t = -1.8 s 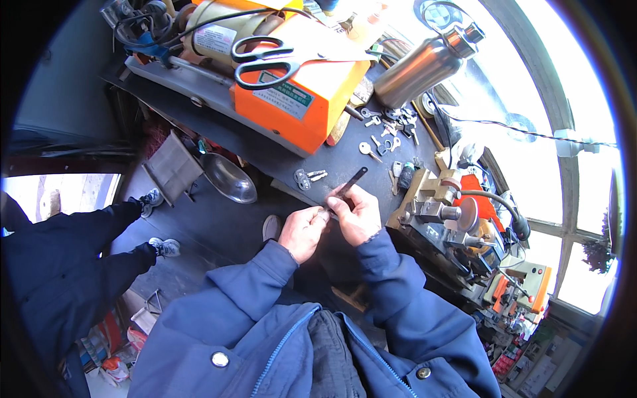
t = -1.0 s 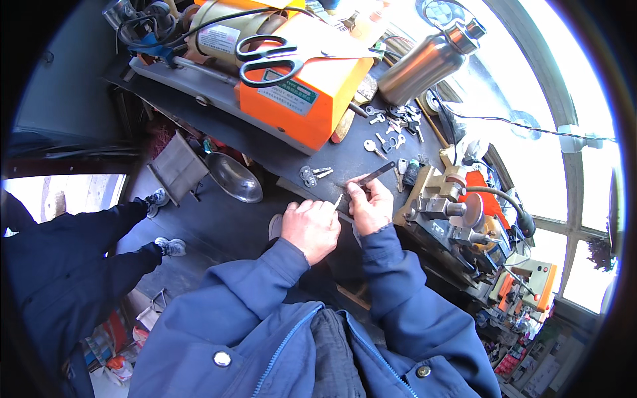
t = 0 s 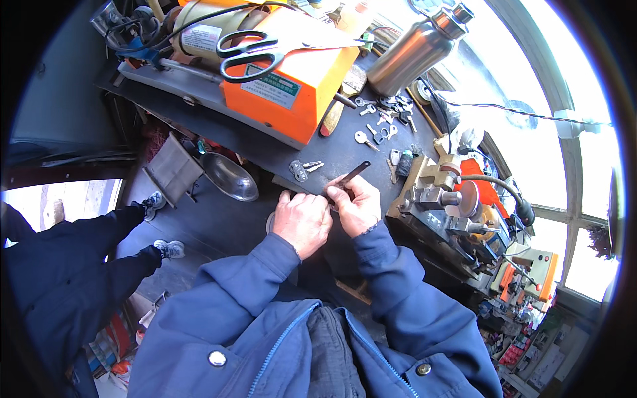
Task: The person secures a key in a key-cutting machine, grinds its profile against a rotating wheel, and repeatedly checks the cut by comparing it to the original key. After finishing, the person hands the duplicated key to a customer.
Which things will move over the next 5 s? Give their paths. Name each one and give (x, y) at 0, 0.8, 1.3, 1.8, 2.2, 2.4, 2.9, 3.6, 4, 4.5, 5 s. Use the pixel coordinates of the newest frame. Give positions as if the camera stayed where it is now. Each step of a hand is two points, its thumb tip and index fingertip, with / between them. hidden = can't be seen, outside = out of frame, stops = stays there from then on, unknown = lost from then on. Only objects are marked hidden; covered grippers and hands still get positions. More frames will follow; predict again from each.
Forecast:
thin flat metal file: (351, 175) (352, 173) (366, 172) (366, 170) (359, 171) (361, 176) (365, 170) (357, 169) (362, 166) (354, 175) (365, 169)
left hand: (328, 210)/(321, 213) (322, 200)/(323, 220) (333, 203)/(333, 219) (332, 205)/(331, 220) (331, 204)/(329, 219) (332, 203)/(331, 220) (331, 208)/(322, 216) (335, 209)/(325, 212) (334, 209)/(323, 211) (326, 199)/(332, 222) (336, 205)/(337, 223)
right hand: (335, 187)/(333, 182) (334, 189)/(332, 185) (346, 185)/(344, 186) (343, 185)/(342, 183) (345, 183)/(343, 179) (339, 190)/(337, 187) (343, 186)/(341, 182) (344, 187)/(342, 183) (344, 184)/(341, 180) (341, 192)/(337, 188) (349, 183)/(347, 180)

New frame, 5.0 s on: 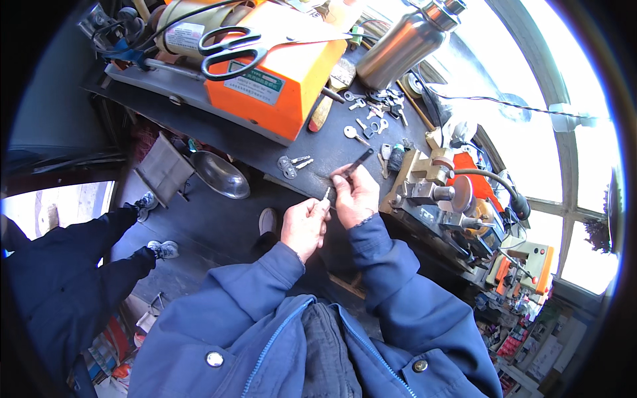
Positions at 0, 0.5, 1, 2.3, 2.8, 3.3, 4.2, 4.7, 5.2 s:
thin flat metal file: (355, 164) (358, 167) (350, 179) (361, 165) (343, 162) (314, 165) stops
silver duplicate key: (326, 196) (325, 197) (320, 200) (327, 197) (296, 207) (278, 206) (273, 211) (252, 221) (276, 285)
round-headed silver original key: (353, 133) (353, 133) (353, 133) (353, 133) (353, 133) (357, 131) (288, 190) (269, 256) (287, 304)
left hand: (327, 202)/(328, 219) (325, 202)/(323, 221) (313, 198)/(318, 217) (326, 209)/(316, 215) (293, 217)/(285, 220) (272, 219)/(267, 218) (266, 223)/(263, 224) (239, 229)/(245, 249) (270, 277)/(276, 295)
right hand: (340, 179)/(337, 176) (335, 182)/(332, 180) (329, 192)/(324, 187) (337, 185)/(334, 182) (350, 161)/(360, 143) (360, 143)/(365, 140) (309, 191)/(305, 185) (291, 240)/(286, 235) (293, 275)/(283, 265)

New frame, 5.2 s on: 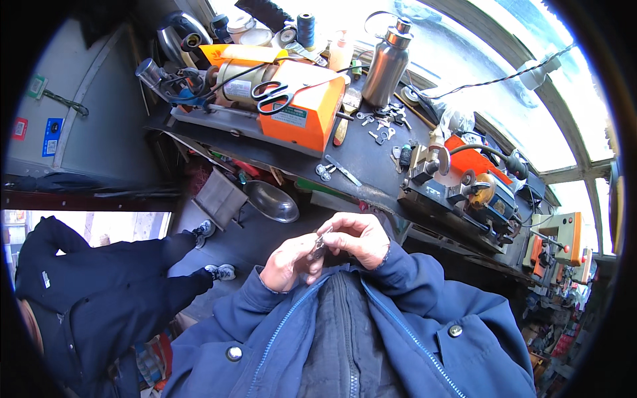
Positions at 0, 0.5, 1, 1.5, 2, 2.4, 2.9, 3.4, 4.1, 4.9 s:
thin flat metal file: (343, 170) (343, 170) (343, 170) (343, 170) (343, 170) (338, 167) (349, 149) (355, 159) stops
silver duplicate key: (317, 246) (362, 258) (376, 270) (370, 267) (356, 263) (329, 269) (302, 269) (288, 271) (309, 318) hidden
round-headed silver original key: (320, 244) (375, 253) (386, 263) (380, 261) (364, 256) (337, 268) (306, 269) (290, 272) (313, 324) hidden
small bunch of silver keys: (324, 171) (324, 171) (324, 171) (324, 171) (324, 171) (324, 171) (324, 171) (327, 171) (313, 321) (169, 336)
left hand: (311, 238)/(317, 255) (360, 270)/(362, 274) (374, 281)/(375, 286) (369, 279)/(366, 283) (354, 276)/(352, 279) (329, 282)/(329, 286) (300, 282)/(300, 287) (287, 287)/(287, 288) (304, 322)/(318, 314) (289, 362)/(294, 358)
right hand: (328, 236)/(321, 231) (374, 255)/(365, 251) (384, 268)/(376, 264) (381, 266)/(371, 260) (365, 261)/(358, 259) (347, 180)/(350, 172) (348, 170)/(345, 158) (339, 174)/(340, 170) (327, 307)/(323, 305) (178, 334)/(175, 326)

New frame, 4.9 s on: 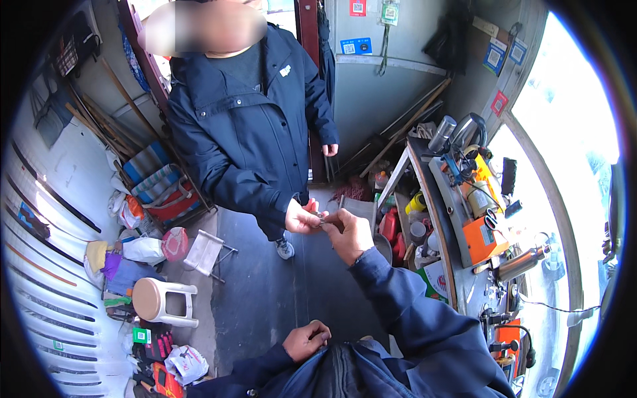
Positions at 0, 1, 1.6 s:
left hand: (326, 333)/(327, 336) (336, 345)/(331, 347) (364, 369)/(353, 370)
right hand: (327, 225)/(330, 221) (386, 359)/(394, 363) (392, 393)/(388, 396)

